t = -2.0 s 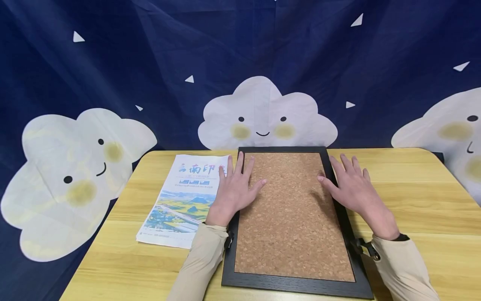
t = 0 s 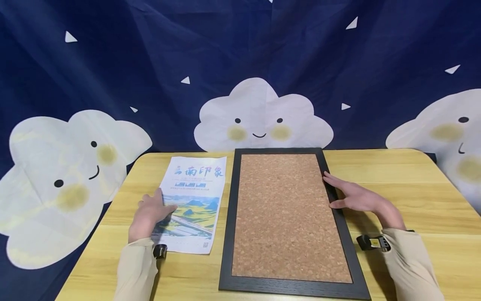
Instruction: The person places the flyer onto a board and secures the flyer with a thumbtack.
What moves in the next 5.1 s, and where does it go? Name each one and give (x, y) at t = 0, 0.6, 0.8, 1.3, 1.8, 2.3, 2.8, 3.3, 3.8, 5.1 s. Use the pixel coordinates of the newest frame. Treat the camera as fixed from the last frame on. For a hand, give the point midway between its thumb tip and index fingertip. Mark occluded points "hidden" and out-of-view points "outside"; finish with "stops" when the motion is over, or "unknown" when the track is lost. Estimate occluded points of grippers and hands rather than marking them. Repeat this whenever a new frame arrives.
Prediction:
colorful landscape flyer: (188, 202) (188, 201) (189, 196) (190, 168) (238, 173) (273, 193) (282, 201) (284, 201) stops
left hand: (163, 199) (153, 191) (153, 180) (143, 160) (194, 157) (239, 177) (248, 187) (247, 188) (253, 196) (254, 213)
right hand: (323, 191) (324, 192) (324, 191) (324, 191) (325, 191) (325, 191) (325, 191) (325, 191) (325, 192) (360, 196)

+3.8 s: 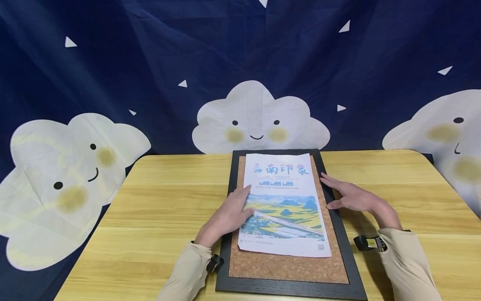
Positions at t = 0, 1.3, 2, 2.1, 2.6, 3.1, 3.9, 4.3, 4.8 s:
small thumbtack: hidden (358, 200) (355, 200) (354, 200) (349, 193) (329, 174) (288, 168) (282, 168) (280, 166)
left hand: (250, 197) (251, 214) unknown
right hand: (322, 192) (357, 196) (358, 202) (357, 202) (351, 194) (329, 176) (288, 169) (282, 166) (279, 165)

